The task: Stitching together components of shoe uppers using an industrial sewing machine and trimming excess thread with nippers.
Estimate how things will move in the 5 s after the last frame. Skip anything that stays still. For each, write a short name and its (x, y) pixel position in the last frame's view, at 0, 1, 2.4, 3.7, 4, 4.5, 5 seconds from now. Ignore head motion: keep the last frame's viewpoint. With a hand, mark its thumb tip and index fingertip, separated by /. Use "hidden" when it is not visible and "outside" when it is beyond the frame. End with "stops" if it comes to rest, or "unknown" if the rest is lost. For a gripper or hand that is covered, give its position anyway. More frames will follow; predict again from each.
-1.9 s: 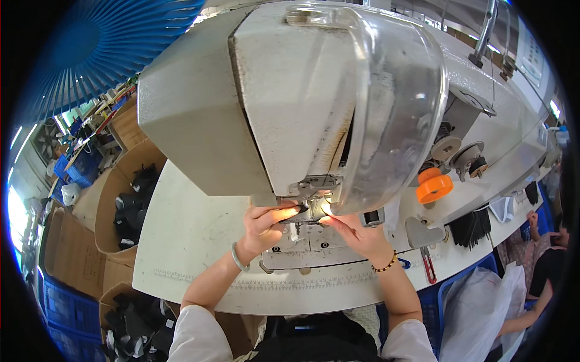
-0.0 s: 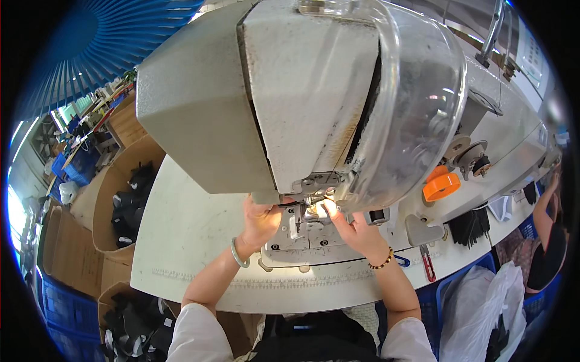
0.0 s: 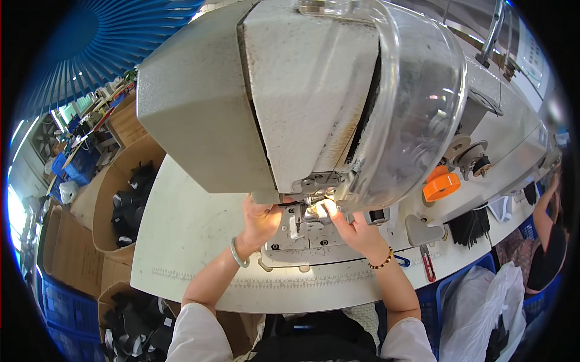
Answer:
black shoe upper with white label: (287, 201) (257, 190) (286, 315) (285, 311) (286, 308) (277, 315) (278, 305)
blue-handled thread nippers: (401, 261) (401, 261) (324, 266) (340, 255) (333, 266) (296, 289) (270, 275)
left hand: (275, 206)/(290, 199) (231, 174)/(227, 164) (291, 260)/(282, 264) (288, 253)/(285, 258) (281, 262)/(280, 241) (262, 303)/(237, 283) (256, 289)/(259, 274)
right hand: (331, 216)/(328, 195) (319, 221)/(324, 206) (328, 273)/(326, 253) (330, 259)/(335, 244) (313, 274)/(322, 265) (301, 299)/(292, 286) (275, 285)/(275, 261)

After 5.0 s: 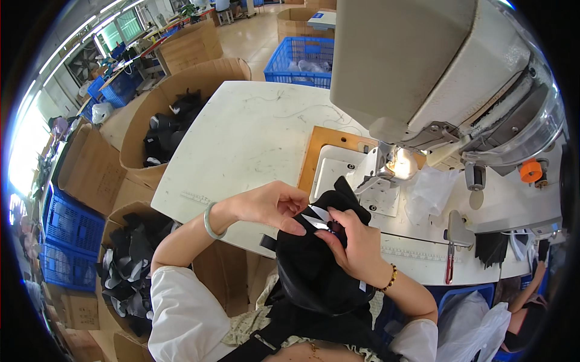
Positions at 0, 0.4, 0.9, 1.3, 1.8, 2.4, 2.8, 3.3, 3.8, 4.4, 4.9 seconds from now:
black shoe upper with white label: (317, 258) (318, 256) (321, 254) (292, 237) hidden hidden hidden hidden hidden hidden hidden
black shoe upper with white label: hidden hidden hidden hidden hidden (131, 253) (125, 174) (261, 198) (290, 238) (293, 233) (289, 137)
blue-handled thread nippers: (324, 223) (325, 220) (341, 215) (414, 253) (425, 242) (434, 250) stops
left hand: (300, 235)/(306, 220) (299, 233)/(318, 218) (304, 228)/(321, 217) (253, 202)/(262, 191) (129, 221)/(130, 221) (122, 259)/(129, 267) (90, 209)/(92, 201) (224, 168)/(229, 159) (282, 243)/(305, 204) (295, 216)/(290, 190) (293, 162)/(275, 115)
right hand: (319, 236)/(331, 210) (321, 230)/(330, 206) (330, 224)/(339, 207) (403, 254)/(416, 234) (417, 237)/(426, 229) (402, 235)/(404, 228) (326, 241)/(322, 218) (295, 235)/(294, 202) (333, 262)/(330, 231) (329, 256)/(327, 231) (307, 137)/(301, 138)

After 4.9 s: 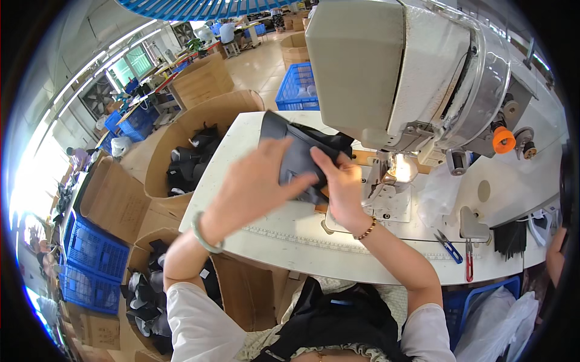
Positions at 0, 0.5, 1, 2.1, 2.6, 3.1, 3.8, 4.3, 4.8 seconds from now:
black shoe upper with white label: (301, 158) (317, 152) (351, 170) (359, 169) (364, 174) (369, 175) (377, 176) (381, 187) (382, 191)
left hand: (306, 179)/(286, 140) (305, 160)/(305, 130) (362, 140)/(364, 131) (353, 156)/(358, 152) (355, 159)/(357, 162) (351, 170)/(365, 160) (353, 176)/(370, 164) (358, 184)/(374, 175) (355, 189)/(372, 180)
right hand: (316, 156)/(312, 158) (365, 208)/(363, 190) (388, 157)/(395, 142) (415, 170)/(414, 155) (410, 179)/(407, 165) (412, 184)/(411, 173) (411, 192)/(408, 182) (409, 200)/(411, 195) (412, 200)/(399, 181)

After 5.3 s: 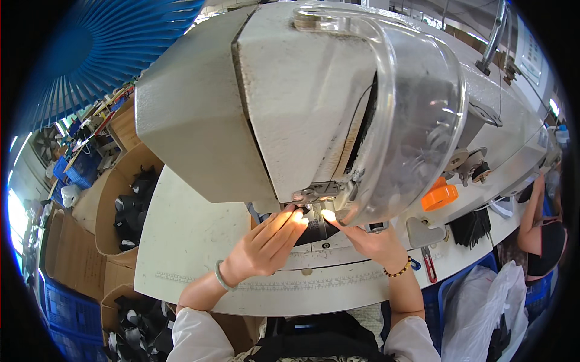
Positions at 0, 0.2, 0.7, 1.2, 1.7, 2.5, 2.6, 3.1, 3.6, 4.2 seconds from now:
black shoe upper with white label: (314, 230) (313, 231) (312, 228) (311, 226) (312, 223) (311, 218) (312, 218) (310, 215) (303, 214) (298, 212)
left hand: (284, 234)/(299, 223) (286, 233)/(298, 221) (288, 232)/(298, 221) (287, 230)/(297, 220) (288, 232)/(301, 223) (284, 224)/(304, 220) (287, 226)/(306, 223) (283, 219)/(303, 215) (282, 214)/(301, 211) (280, 215)/(297, 209)
right hand: (352, 229)/(329, 220) (351, 230)/(329, 220) (349, 228)/(329, 218) (347, 227)/(330, 216) (344, 223)/(336, 216) (345, 220)/(347, 215) (345, 220)/(346, 215) (344, 216)/(340, 210) (345, 215)/(342, 205) (348, 212)/(349, 210)

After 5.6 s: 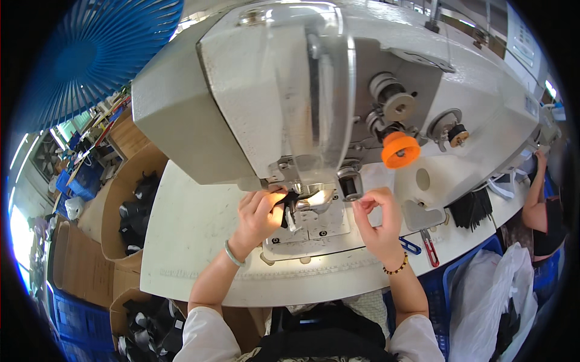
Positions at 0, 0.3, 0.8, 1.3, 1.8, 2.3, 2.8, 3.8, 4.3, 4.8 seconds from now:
black shoe upper with white label: (288, 204) (282, 200) (260, 198) (254, 203) (255, 206) (273, 213) (270, 225) (268, 223) (269, 222) (274, 221)
blue-handled thread nippers: (409, 245) (409, 245) (409, 245) (409, 245) (409, 245) (409, 245) (400, 244) (338, 233) (338, 228) (388, 227)
rounded metal bobbin cover: (318, 198) (318, 198) (318, 198) (321, 195) (321, 194) (351, 190) (347, 195) stops
left hand: (276, 200)/(280, 195) (277, 199)/(276, 192) (278, 202)/(278, 184) (286, 210)/(280, 184) (287, 210)/(282, 183) (275, 197)/(262, 183) (284, 199)/(265, 169) (273, 194)/(258, 164) (273, 194)/(257, 169) (286, 211)/(261, 180)
right hand: (355, 202)/(363, 195) (387, 190)/(385, 192) (343, 190)/(340, 192) (324, 169)/(323, 170) (332, 187)/(322, 171) (364, 209)/(370, 178) (396, 249)/(399, 243) (326, 208)/(308, 224) (328, 207)/(309, 220) (364, 205)/(355, 204)

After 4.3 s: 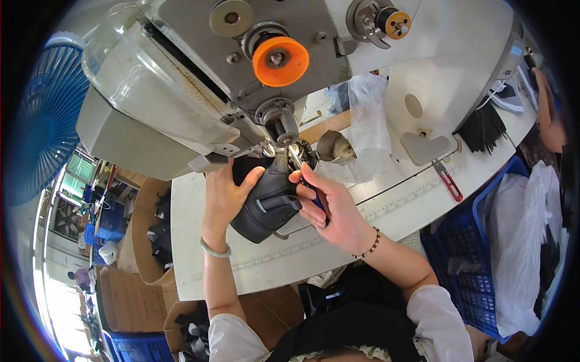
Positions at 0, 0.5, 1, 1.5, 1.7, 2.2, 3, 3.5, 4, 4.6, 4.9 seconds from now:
black shoe upper with white label: (265, 199) (262, 196) (244, 174) (269, 164) (274, 165) (227, 178) (231, 203) (232, 203) (212, 206) (204, 204) (197, 204)
blue-handled thread nippers: (308, 184) (348, 170) (319, 101) (321, 102) (318, 105) (340, 96) (256, 212) (247, 206) (296, 173) (307, 163) (311, 160)
left hand: (259, 170)/(238, 151) (272, 182)/(238, 160) (266, 179)/(263, 157) (264, 165)/(263, 154) (265, 161)/(264, 151) (225, 173)/(225, 157) (258, 217)/(261, 210) (259, 220)/(263, 217) (202, 219)/(202, 205) (189, 223)/(188, 209) (189, 233)/(191, 221)
right hand: (310, 165)/(296, 185) (342, 151)/(335, 154) (355, 51)/(343, 80) (373, 45)/(341, 67) (372, 43)/(354, 87) (378, 46)/(357, 70) (292, 215)/(298, 197) (284, 208)/(287, 196) (328, 161)/(330, 168) (317, 154)/(329, 164) (315, 160)/(330, 166)

